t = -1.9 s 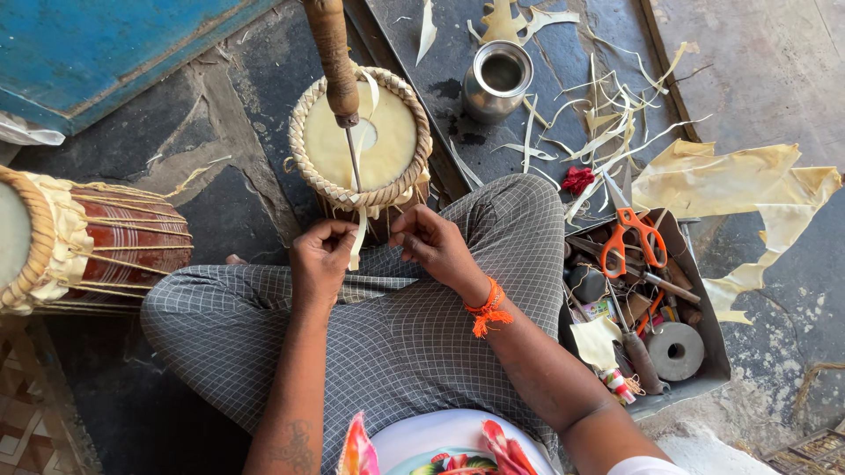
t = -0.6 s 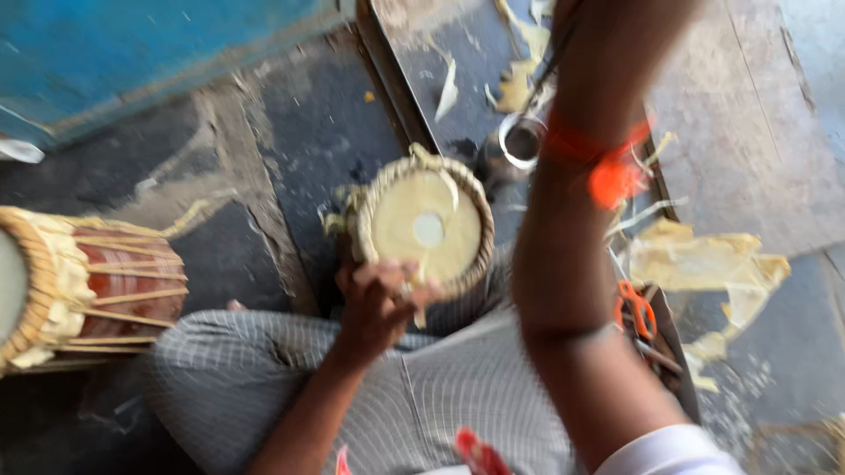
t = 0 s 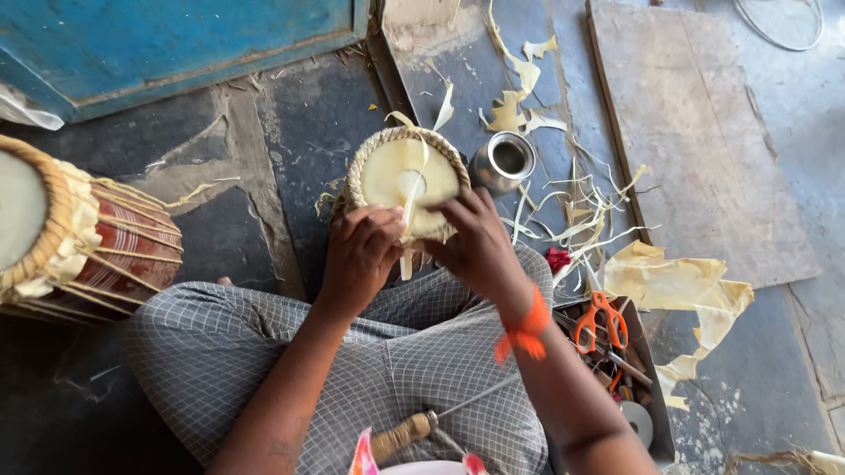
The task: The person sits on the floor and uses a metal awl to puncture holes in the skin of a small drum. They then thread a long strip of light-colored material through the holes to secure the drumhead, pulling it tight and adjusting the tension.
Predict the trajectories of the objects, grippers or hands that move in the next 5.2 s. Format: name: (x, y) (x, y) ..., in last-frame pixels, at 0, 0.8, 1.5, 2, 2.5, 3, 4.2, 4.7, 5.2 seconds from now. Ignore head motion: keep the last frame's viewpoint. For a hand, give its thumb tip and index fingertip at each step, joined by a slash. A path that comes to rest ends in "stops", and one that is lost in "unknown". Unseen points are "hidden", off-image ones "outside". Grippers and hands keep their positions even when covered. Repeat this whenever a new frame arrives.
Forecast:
metal awl with wooden handle: (432, 420) (432, 420) (432, 420) (432, 420) hidden hidden hidden (591, 187) (519, 153)
long pale hide lacing strip: (411, 211) (414, 198) (428, 223) (427, 199) (427, 182) (430, 192) (442, 195) (439, 190) (446, 180)
left hand: (407, 243)/(403, 223) (413, 244)/(409, 223) (419, 247)/(410, 222) (417, 247)/(411, 231) (418, 221)/(396, 209) (423, 229)/(405, 226) (432, 214)/(414, 219) (432, 216)/(413, 213) (439, 209)/(426, 202)
right hand: (424, 248)/(426, 217) (416, 227)/(419, 215) (410, 226)/(414, 213) (419, 202)/(429, 196) (449, 161)/(447, 162) (455, 135)/(443, 159) (436, 438)/(410, 421) (622, 183)/(625, 150) (613, 67)/(561, 99)

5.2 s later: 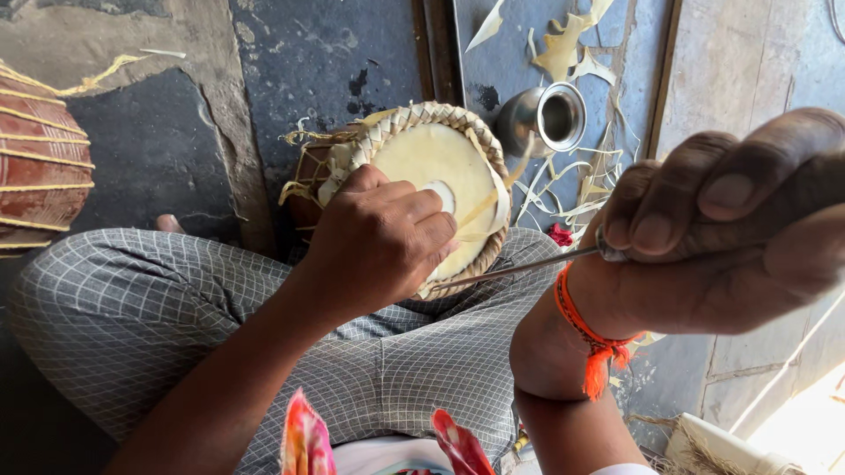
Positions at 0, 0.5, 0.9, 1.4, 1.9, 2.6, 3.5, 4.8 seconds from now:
metal awl with wooden handle: (610, 243) (493, 120) (561, 356) (558, 403) (568, 422) (567, 387) (520, 415) (453, 411)
small drum with braided rim: (416, 198) (394, 204) (400, 204) (405, 216) (409, 204) (413, 205) (416, 209) (423, 217)
long pale hide lacing strip: (478, 211) (455, 206) (437, 202) (428, 231) (435, 215) (435, 216) (429, 217) (475, 311)
left hand: (454, 247)/(439, 237) (433, 240)/(425, 247) (438, 228)/(427, 221) (432, 235)/(419, 207) (440, 222)/(424, 209) (438, 225)/(420, 212) (436, 225)/(416, 212) (457, 318)/(472, 309)
right hand: outside/(737, 221) (478, 140)/(580, 67) (654, 374)/(703, 332) outside/(567, 411) outside/(578, 429) (601, 454)/(572, 378) outside/(525, 425) (516, 353)/(466, 350)

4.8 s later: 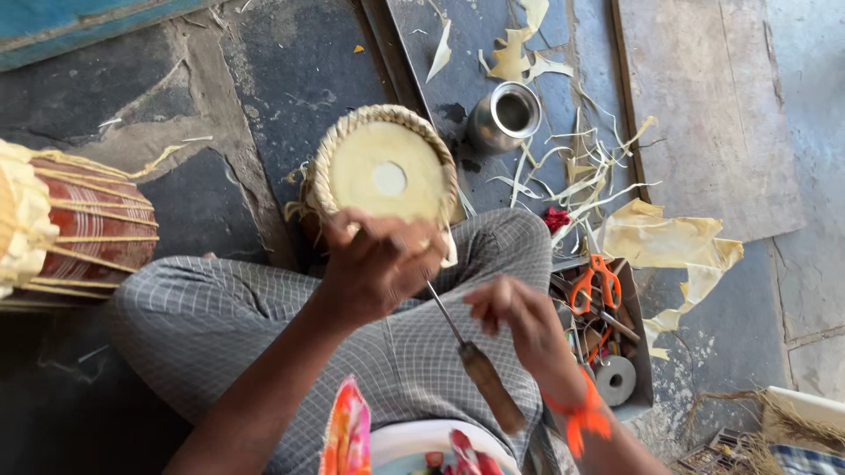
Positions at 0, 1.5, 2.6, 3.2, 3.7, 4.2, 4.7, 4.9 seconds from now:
metal awl with wooden handle: (467, 350) (455, 342) (467, 312) (459, 381) stops
long pale hide lacing strip: (446, 244) (391, 207) (391, 206) (383, 201) (412, 247) (402, 241) (402, 235) (397, 225)
left hand: (436, 255)/(441, 240) (377, 223)/(356, 233) (409, 244)/(398, 242) (379, 233)/(380, 222) (379, 233)/(374, 224) (388, 224)/(371, 215) (419, 155)/(388, 153) (420, 182)/(395, 177)
right hand: (507, 287)/(469, 299) (454, 386)/(456, 301) (483, 364)/(480, 320) (432, 288)/(426, 271) (474, 278)/(480, 273) (412, 260)/(408, 270) (409, 252)/(409, 271) (409, 249)/(394, 268)

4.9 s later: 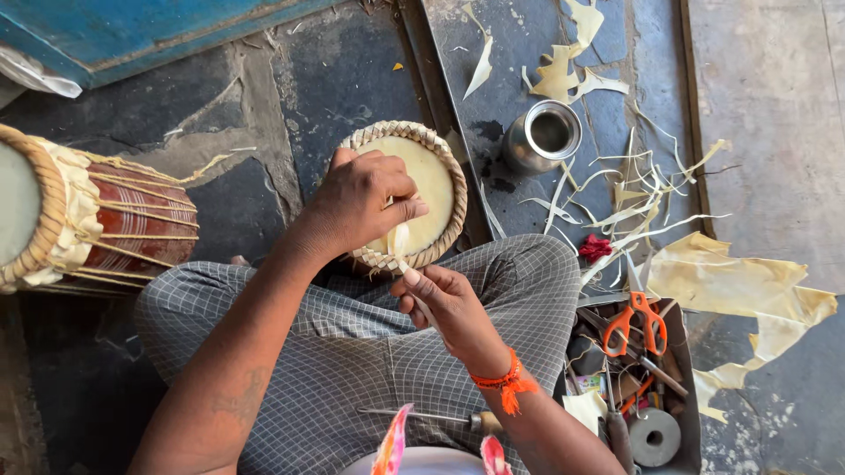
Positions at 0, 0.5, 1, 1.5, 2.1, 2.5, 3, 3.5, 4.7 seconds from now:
metal awl with wooden handle: (471, 422) (471, 422) (471, 422) (471, 422) (477, 421) (573, 404) (545, 215) (476, 210) (591, 308)
long pale hide lacing strip: (400, 251) (401, 251) (407, 285) (403, 282) (417, 270) stops
left hand: (425, 210)/(404, 205) (428, 179)/(414, 166) (434, 179)/(414, 169) (430, 187)/(413, 177) (419, 160)/(410, 146) (433, 158)/(422, 144) (428, 153)/(417, 151) (431, 153)/(425, 152) (434, 171)/(420, 164)
right hand: (415, 275)/(400, 292) (416, 273)/(414, 296) (481, 320)/(453, 336) (418, 309)/(439, 332) (489, 443)/(497, 393) (614, 415)/(612, 378) (726, 176)/(614, 168) (591, 168)/(510, 194) (631, 360)/(584, 302)

